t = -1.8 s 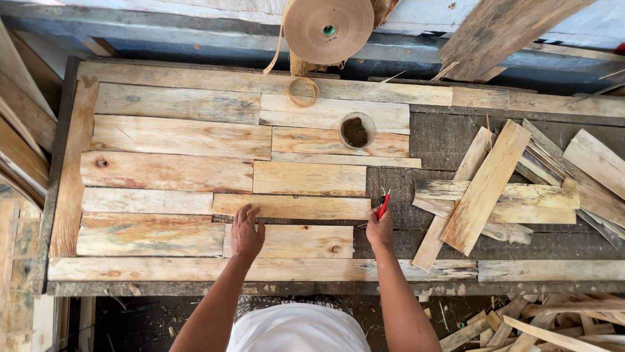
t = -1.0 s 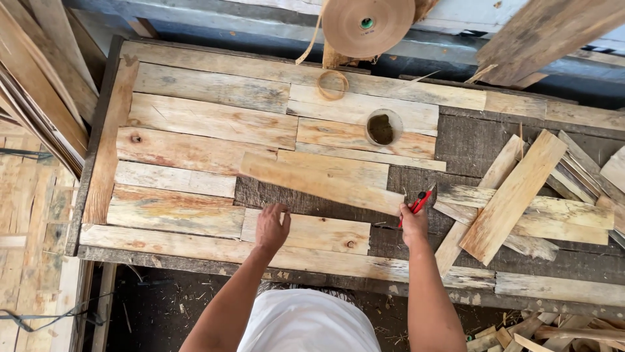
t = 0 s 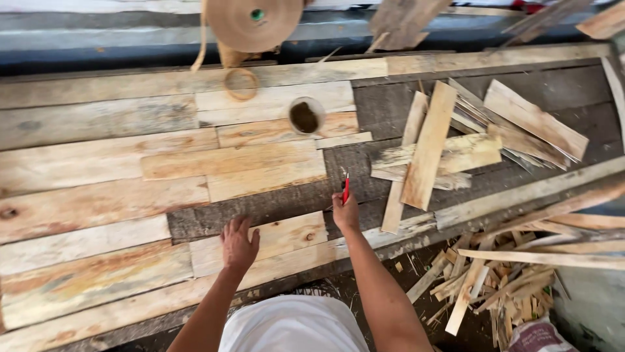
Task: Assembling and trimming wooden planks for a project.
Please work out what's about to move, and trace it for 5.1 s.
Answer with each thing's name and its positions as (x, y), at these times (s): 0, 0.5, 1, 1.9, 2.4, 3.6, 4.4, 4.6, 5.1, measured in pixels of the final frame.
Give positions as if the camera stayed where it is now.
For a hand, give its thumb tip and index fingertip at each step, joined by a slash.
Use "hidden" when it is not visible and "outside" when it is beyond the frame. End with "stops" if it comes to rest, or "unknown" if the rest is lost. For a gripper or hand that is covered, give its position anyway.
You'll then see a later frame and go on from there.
wide orange-tinted wooden plank: (429, 146) (444, 141) (432, 144) (346, 186) (291, 209) (253, 206) (244, 211) stops
red utility knife: (346, 191) (431, 189) (441, 183) (383, 201) (305, 195) (256, 186) (245, 190) stops
left hand: (257, 231)/(251, 217) (321, 211)/(314, 210) (367, 205)/(360, 207) (280, 212)/(284, 212) (213, 227)/(214, 220) (157, 257)/(153, 246) (166, 258)/(159, 244) stops
right hand: (336, 194)/(340, 194) (425, 186)/(424, 189) (431, 185)/(431, 185) (372, 203)/(369, 207) (305, 202)/(307, 187) (262, 192)/(261, 185) (250, 197)/(249, 189) stops

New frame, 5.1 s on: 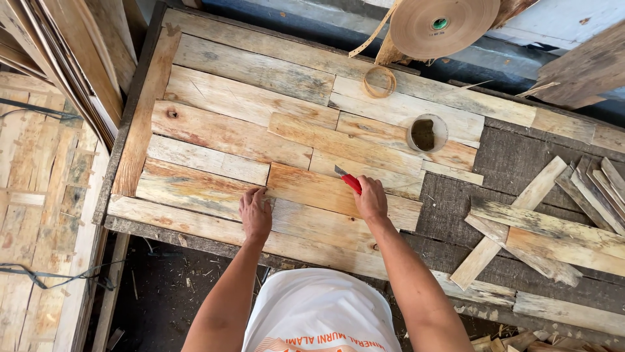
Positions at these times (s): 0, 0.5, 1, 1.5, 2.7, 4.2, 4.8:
red utility knife: (352, 182) (352, 185) (353, 186) (353, 183) (351, 184) (299, 180) (283, 174)
left hand: (268, 202)/(265, 189) (271, 198)/(266, 189) (271, 199)/(265, 189) (271, 198)/(263, 189) (276, 197)/(268, 186) (296, 203)/(290, 180) (294, 203)/(288, 181)
right hand: (355, 190)/(358, 181) (356, 191)/(358, 184) (355, 192)/(358, 184) (355, 189)/(359, 181) (352, 191)/(356, 183) (305, 189)/(300, 173) (292, 181)/(284, 166)

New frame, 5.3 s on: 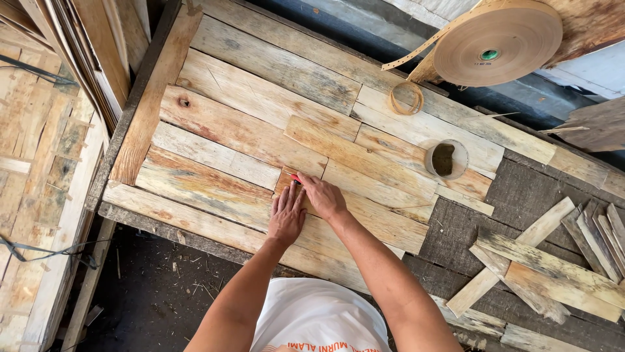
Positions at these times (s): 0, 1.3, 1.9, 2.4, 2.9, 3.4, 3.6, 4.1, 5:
red utility knife: (297, 179) (305, 183) (314, 186) (320, 188) (332, 193) (342, 197) (345, 198) (347, 202) (349, 202)
left hand: (305, 210)/(301, 187) (305, 210)/(302, 187) (306, 210)/(303, 187) (306, 210)/(303, 187) (306, 210)/(304, 187) (307, 210)/(304, 187) (307, 210)/(304, 187) (308, 211)/(306, 188) (338, 213)/(329, 187)
right hand: (306, 188)/(300, 171) (324, 192)/(309, 175) (332, 195)/(318, 179) (338, 198)/(325, 182) (345, 202)/(335, 187) (356, 207)/(346, 191) (359, 208)/(349, 192) (361, 214)/(352, 197) (364, 212)/(354, 195)

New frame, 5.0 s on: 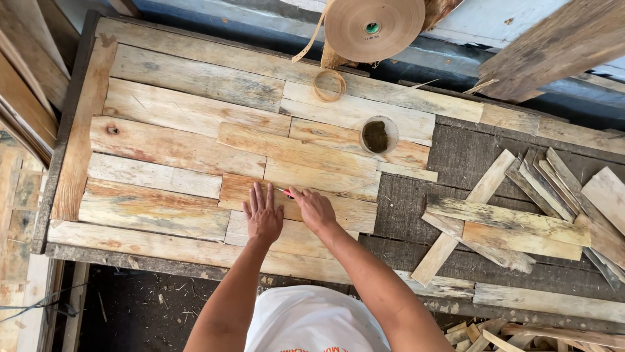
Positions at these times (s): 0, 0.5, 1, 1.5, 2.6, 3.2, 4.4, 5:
red utility knife: (289, 194) (288, 192) (299, 194) (308, 195) (354, 207) (372, 220) (248, 184) (248, 183)
left hand: (282, 207)/(268, 184) (281, 207)/(266, 184) (281, 207)/(267, 184) (282, 206)/(267, 184) (280, 207)/(267, 184) (281, 208)/(267, 185) (267, 209)/(248, 189) (267, 209)/(247, 188)
right hand: (305, 201)/(292, 186) (306, 201)/(292, 186) (315, 199)/(302, 187) (327, 200)/(311, 188) (368, 214)/(358, 200) (377, 229)/(374, 213) (268, 191)/(250, 177) (266, 191)/(252, 177)

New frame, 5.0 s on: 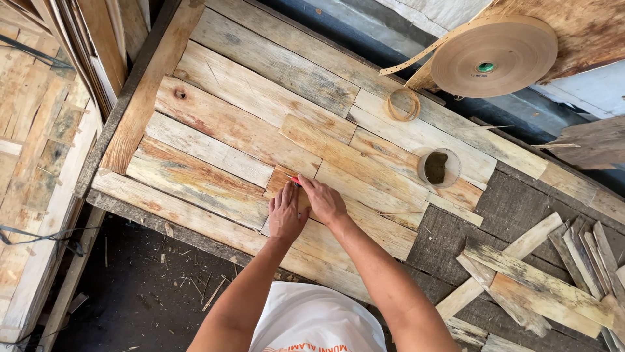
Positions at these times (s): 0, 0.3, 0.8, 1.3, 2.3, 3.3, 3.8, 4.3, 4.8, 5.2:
red utility knife: (296, 180) (297, 181) (309, 187) (314, 190) (326, 197) (339, 204) (352, 210) (373, 220) (389, 233) (364, 231)
right hand: (312, 192)/(302, 175) (315, 193)/(303, 175) (328, 199)/(315, 182) (331, 202)/(319, 184) (347, 212)/(332, 193) (359, 217)/(346, 199) (375, 225)/(359, 205) (392, 236)/(379, 216) (398, 242)/(395, 229) (367, 239)/(368, 230)

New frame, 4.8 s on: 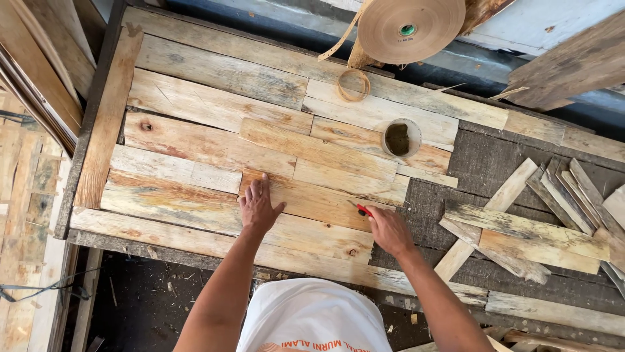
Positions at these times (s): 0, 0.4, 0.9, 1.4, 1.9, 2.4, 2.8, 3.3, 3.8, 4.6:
red utility knife: (364, 210) (339, 213) (354, 221) stops
right hand: (373, 217)/(369, 205) (342, 219)/(342, 211) (279, 182)/(279, 170) (278, 175)/(280, 174) (278, 175)/(281, 174) (277, 176)/(279, 174) (276, 179)/(278, 174) (282, 172)/(280, 170) (286, 179)/(284, 175) (300, 172)/(299, 167)

